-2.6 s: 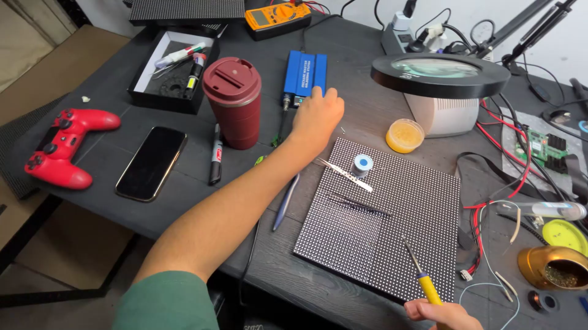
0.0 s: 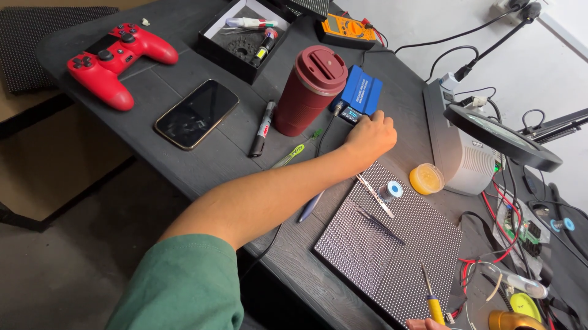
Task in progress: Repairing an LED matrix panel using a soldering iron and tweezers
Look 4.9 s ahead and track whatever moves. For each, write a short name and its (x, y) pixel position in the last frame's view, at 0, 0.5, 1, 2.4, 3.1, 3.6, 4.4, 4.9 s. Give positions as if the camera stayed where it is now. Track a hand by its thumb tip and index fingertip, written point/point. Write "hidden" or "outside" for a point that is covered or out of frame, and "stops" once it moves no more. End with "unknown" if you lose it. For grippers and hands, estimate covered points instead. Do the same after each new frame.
soldering iron with yellow and blue handle: hidden hidden (432, 313) (440, 296) (418, 298) stops
black tweezers: (381, 226) (381, 226) (381, 226) (394, 215) (379, 245) (377, 263) (378, 268) (380, 270)
left hand: (373, 135)/(379, 138) (379, 137)/(384, 141) (380, 134)/(381, 138) (436, 216)/(434, 210) (419, 234)/(426, 228) (416, 240)/(428, 237) (416, 244)/(429, 241) (420, 245)/(428, 243)

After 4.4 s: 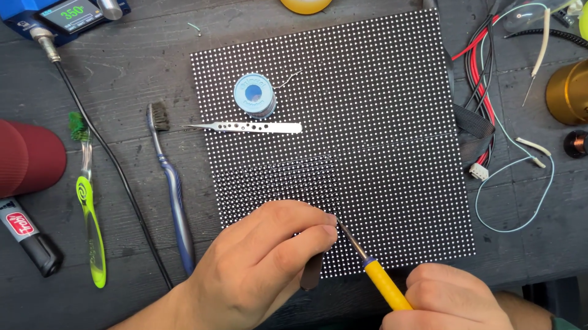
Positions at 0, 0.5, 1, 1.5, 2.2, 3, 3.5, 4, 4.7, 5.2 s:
soldering iron with yellow and blue handle: (387, 286) (387, 287) (387, 285) (387, 285) (398, 286) (397, 287) (395, 286) (391, 283) (392, 284) (378, 294)
black tweezers: (314, 264) (317, 268) (317, 275) (316, 289) (319, 294) (318, 299) (311, 296) (311, 294) (311, 294) (310, 264)
left hand: (318, 243)/(331, 233) (320, 252)/(330, 235) (321, 255)/(333, 239) (317, 260)/(332, 247) (324, 258)/(335, 252) (325, 257)/(338, 249) (320, 256)/(331, 248) (317, 260)/(335, 246) (322, 267)/(334, 247) (315, 305)/(306, 298)
right hand: outside/(383, 324) outside/(385, 324) outside/(382, 325) outside/(382, 323) outside/(393, 321) (415, 327)/(398, 319) (413, 327)/(395, 319) (407, 326)/(386, 321) (411, 328)/(388, 321) outside/(363, 325)

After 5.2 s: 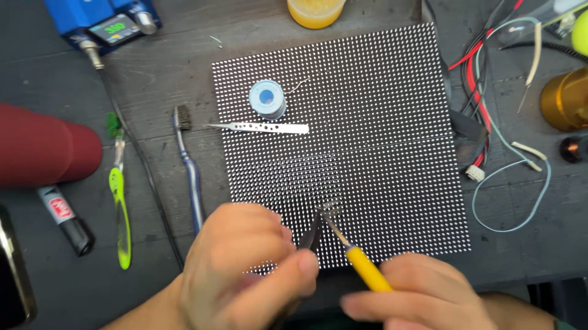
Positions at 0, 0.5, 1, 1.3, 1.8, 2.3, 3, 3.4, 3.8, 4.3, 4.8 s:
soldering iron with yellow and blue handle: (368, 270) outside outside (298, 299) (307, 271) (307, 266) (308, 266) (308, 266) stops
black tweezers: (310, 246) outside (467, 296) (382, 213) (376, 201) stops
left hand: (309, 267)/(301, 257) outside outside outside/(303, 316) (308, 303)/(313, 288) (305, 294)/(310, 282) (306, 296)/(315, 283) (302, 291)/(313, 283) (309, 292)/(317, 291) (305, 288)/(316, 293) (302, 291)/(311, 312)
right hand: (393, 322)/(355, 298) outside (406, 304)/(366, 264) (353, 230)/(342, 207) (346, 211)/(344, 201) stops

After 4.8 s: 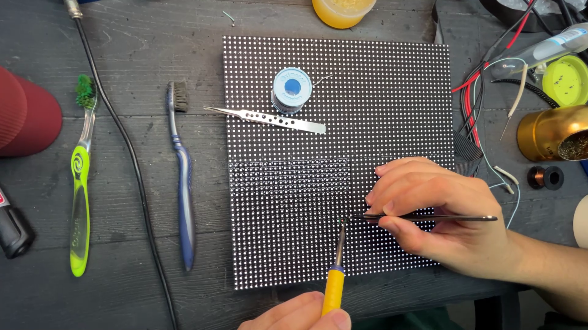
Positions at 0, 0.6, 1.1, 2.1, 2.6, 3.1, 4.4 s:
soldering iron with yellow and blue handle: (334, 291) (329, 287) (330, 285) outside outside outside (446, 288)
black tweezers: (426, 218) (424, 221) (420, 221) hidden hidden (315, 155) (306, 155)
light blue spool of solder wire: (291, 90) (291, 90) (291, 90) (291, 90) (291, 90) (291, 90) (313, 208)
left hand: (328, 314)/outside (334, 318)/(339, 310) (330, 321)/(339, 304) outside outside (347, 240)/(361, 240) (358, 238)/(348, 226)
right hand: (387, 228)/(389, 216) (389, 230)/(389, 218) (386, 231)/(384, 218) outside outside outside outside/(440, 321)

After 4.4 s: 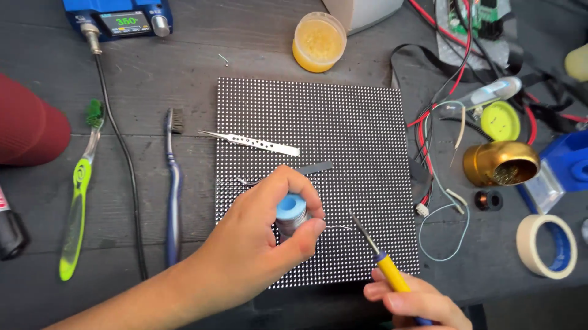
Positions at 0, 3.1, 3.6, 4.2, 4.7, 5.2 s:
soldering iron with yellow and blue handle: (393, 275) (412, 286) (417, 285) (399, 288) (390, 304) (356, 304)
light blue spool of solder wire: (290, 214) (275, 210) (275, 211) (256, 191) (249, 121) (257, 129)
left hand: (319, 225)/(312, 216) (299, 219)/(290, 215) (299, 223)/(290, 216) (274, 206)/(272, 189) (270, 142)/(256, 115) (253, 193)/(267, 198)
right hand: outside/(389, 303) (410, 306)/(396, 283) (405, 291)/(392, 282) (396, 323)/(388, 313) outside outside

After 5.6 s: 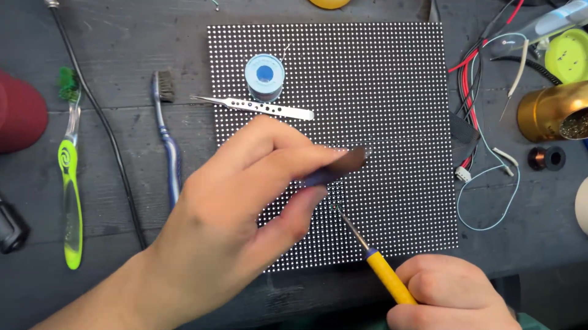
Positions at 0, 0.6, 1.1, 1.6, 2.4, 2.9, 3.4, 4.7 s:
black tweezers: (333, 171) (288, 157) (301, 180) (316, 190) (324, 192) (329, 202) (309, 197) (308, 183)
left hand: (314, 185)/(342, 153) (307, 178)/(330, 157) (318, 193)/(341, 184) (323, 200)/(339, 185) (333, 204)/(345, 184) (330, 206)/(351, 193) (327, 204)/(338, 195) (326, 191)/(332, 182)
right hand: (399, 325)/(397, 321) (404, 318)/(398, 310) (405, 313)/(397, 305) (406, 312)/(397, 308) (402, 311)/(397, 308) stops

